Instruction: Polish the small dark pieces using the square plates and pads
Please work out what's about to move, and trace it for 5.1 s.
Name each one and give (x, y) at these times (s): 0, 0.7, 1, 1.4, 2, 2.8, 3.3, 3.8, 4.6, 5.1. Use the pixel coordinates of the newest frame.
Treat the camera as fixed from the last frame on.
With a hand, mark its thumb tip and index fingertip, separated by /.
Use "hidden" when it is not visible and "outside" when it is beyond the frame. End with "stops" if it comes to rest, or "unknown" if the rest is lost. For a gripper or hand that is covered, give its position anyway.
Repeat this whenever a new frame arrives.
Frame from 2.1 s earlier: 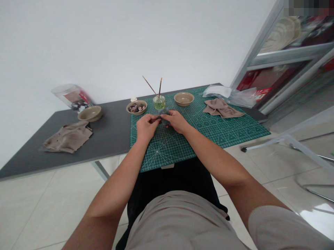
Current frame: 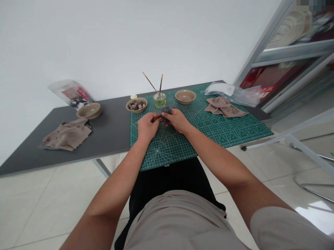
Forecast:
right hand: (159, 114)/(162, 116) (161, 112)/(163, 114) (160, 112)/(163, 112) (158, 116)/(159, 116) (158, 119)/(158, 119) (157, 121)/(159, 119) (160, 116)/(162, 116) (160, 116)/(161, 117) (160, 120)/(161, 117) (161, 117)/(161, 116)

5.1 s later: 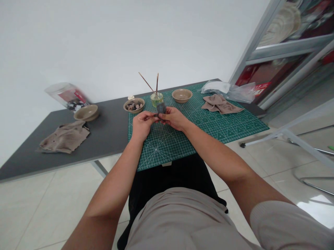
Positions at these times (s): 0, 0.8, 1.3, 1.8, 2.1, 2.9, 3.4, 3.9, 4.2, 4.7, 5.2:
blue-grey square sanding pad: (161, 110) (161, 111) (158, 113) (157, 115) stops
small dark piece: (157, 116) (156, 117) (148, 113) (145, 112) (144, 115) (153, 124) (158, 128) stops
left hand: (158, 117)/(154, 117) (158, 120)/(156, 118) (150, 113)/(147, 111) (148, 112)/(146, 108) (147, 113)/(147, 111) (157, 124)/(154, 125) (156, 129)/(158, 129) (155, 130)/(158, 129) (155, 130)/(159, 129) stops
right hand: (158, 116)/(158, 115) (157, 117)/(159, 117) (157, 115)/(155, 114) (161, 125)/(157, 124) (161, 130)/(158, 131) (159, 128)/(156, 119) (161, 130)/(157, 129) (158, 131)/(156, 131) (161, 131)/(159, 132) (160, 131)/(159, 132) (159, 127)/(159, 128)

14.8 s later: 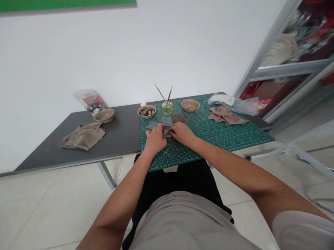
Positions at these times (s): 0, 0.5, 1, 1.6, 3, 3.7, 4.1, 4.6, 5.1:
small dark piece: (170, 130) (166, 132) (168, 134) (166, 129) (155, 128) (160, 127) stops
small grey sanding pad with pale face: (167, 133) (166, 133) (167, 133) (167, 134) (164, 132) (171, 125) stops
left hand: (163, 137)/(165, 129) (163, 136)/(165, 129) (163, 137)/(166, 129) (165, 133)/(167, 129) (158, 129)/(159, 128) (163, 129)/(163, 126) (164, 126)/(163, 125) (164, 127)/(162, 125) (164, 129)/(164, 128)
right hand: (169, 132)/(170, 133) (166, 134)/(167, 135) (168, 136)/(169, 138) (167, 130)/(168, 127) (166, 136)/(166, 130) (171, 128)/(172, 126) (172, 126)/(171, 125) (167, 121)/(168, 122) (163, 125)/(166, 124)

